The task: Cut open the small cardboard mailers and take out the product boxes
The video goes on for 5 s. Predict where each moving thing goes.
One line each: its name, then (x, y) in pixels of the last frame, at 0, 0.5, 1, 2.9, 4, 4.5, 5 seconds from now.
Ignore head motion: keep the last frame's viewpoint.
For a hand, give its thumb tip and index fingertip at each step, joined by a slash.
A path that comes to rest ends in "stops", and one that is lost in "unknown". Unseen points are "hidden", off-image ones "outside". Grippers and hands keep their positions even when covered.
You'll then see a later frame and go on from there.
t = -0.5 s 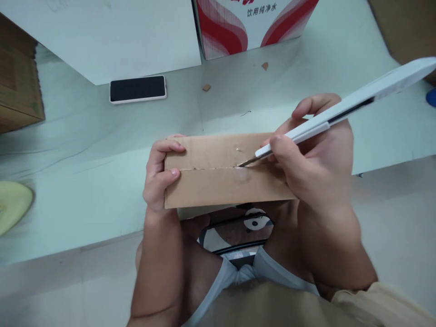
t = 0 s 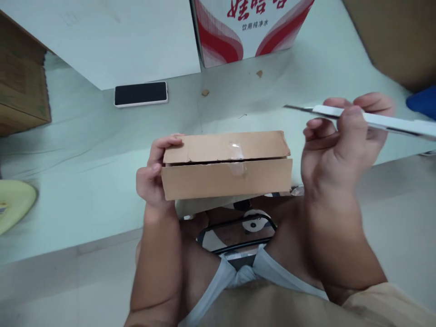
plain brown cardboard mailer: (227, 166) (222, 161) (228, 169) (255, 170) (229, 166) (119, 146) (78, 143)
white utility knife: (368, 121) hidden hidden hidden hidden (269, 140) (269, 140)
white and teal lint remover box: hidden hidden (225, 179) (220, 186) (188, 161) (219, 172) (241, 180)
left hand: (158, 167)/(177, 148) (171, 154)/(160, 154) (171, 182)/(194, 176) (163, 193)/(176, 196) (153, 171)/(141, 191) outside (139, 177)/(154, 163)

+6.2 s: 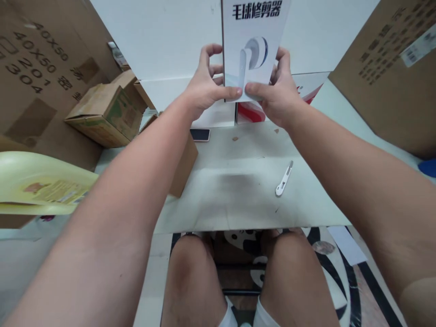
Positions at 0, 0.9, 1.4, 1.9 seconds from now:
white and teal lint remover box: (253, 47) (326, 134) (320, 112) (315, 107)
left hand: (242, 95)/(228, 51) (263, 187)/(247, 195) (261, 183)/(243, 184) (263, 188)/(246, 190)
right hand: (243, 89)/(266, 55) (335, 140)/(341, 140) (334, 121)/(338, 123) (305, 134)/(305, 130)

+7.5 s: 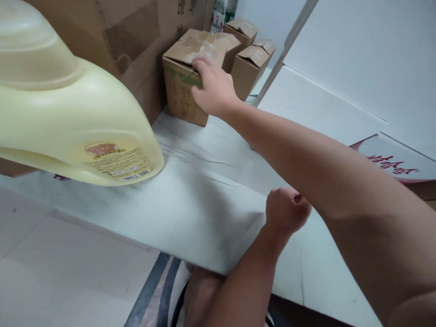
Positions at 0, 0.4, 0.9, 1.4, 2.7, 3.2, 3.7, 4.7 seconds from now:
white utility knife: hidden (366, 251) (366, 251) (366, 251) outside outside outside outside
taped cardboard mailer with green print: (194, 74) (230, 128) (356, 234) (368, 232) (375, 265) outside outside outside
left hand: (309, 194)/(295, 209) (247, 183)/(249, 215) (326, 205)/(329, 199) (318, 211)/(320, 195) (430, 283)/(327, 237) outside/(388, 276) outside/(384, 272) outside/(395, 279)
right hand: (194, 89)/(188, 72) (295, 163)/(280, 145) (414, 259)/(410, 239) (431, 265)/(397, 234) outside/(420, 232) outside unknown

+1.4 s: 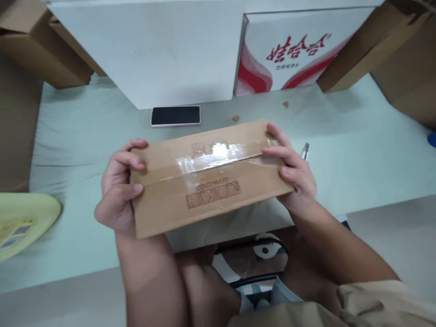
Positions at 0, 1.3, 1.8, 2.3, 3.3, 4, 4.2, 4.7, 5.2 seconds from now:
white utility knife: (305, 153) (355, 122) outside outside outside outside outside outside outside
taped cardboard mailer with green print: (210, 177) (275, 185) (317, 199) (321, 198) (336, 202) (337, 204) (336, 204) (334, 205) (332, 203)
left hand: (145, 189)/(139, 171) (250, 202)/(188, 200) (278, 208)/(248, 204) (282, 208)/(245, 202) (297, 225)/(259, 201) (301, 224)/(263, 205) (300, 226)/(261, 203) (303, 230)/(258, 202) (297, 228)/(256, 202)
right hand: (282, 170)/(257, 154) (351, 130)/(325, 122) outside unknown

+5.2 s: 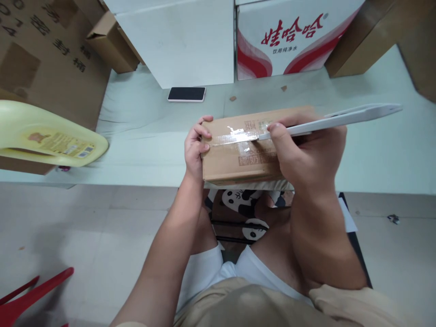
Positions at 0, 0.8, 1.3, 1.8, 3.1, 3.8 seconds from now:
white utility knife: (327, 122) outside hidden hidden (312, 135) (312, 135)
taped cardboard mailer with green print: (253, 147) (262, 147) (262, 146) (261, 145) (228, 144) (228, 146)
left hand: (209, 146)/(203, 142) (209, 143)/(204, 140) (208, 140)/(203, 140) (208, 139)/(204, 141) (161, 120)/(167, 141) (216, 117)/(215, 125)
right hand: (271, 121)/(268, 136) (385, 102)/(386, 101) (302, 141)/(301, 132) (302, 139)/(300, 134) (283, 161)/(259, 146) (244, 141)/(245, 152)

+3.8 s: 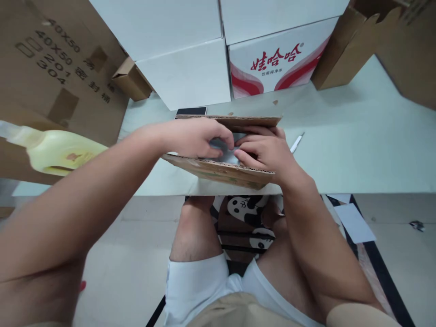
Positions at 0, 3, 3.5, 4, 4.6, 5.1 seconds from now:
taped cardboard mailer with green print: (221, 156) (216, 151) (216, 148) (214, 145) stops
pale blue product box: (225, 152) (223, 143) (216, 139) (212, 137) (213, 135) (218, 137)
left hand: (209, 134)/(210, 139) (236, 152)/(210, 149) (213, 127)/(195, 129) (202, 115)/(194, 115) (206, 119)/(199, 121) (212, 128)/(199, 118)
right hand: (234, 151)/(237, 160) (274, 144)/(266, 149) (274, 144)/(266, 149) (272, 142)/(261, 147) stops

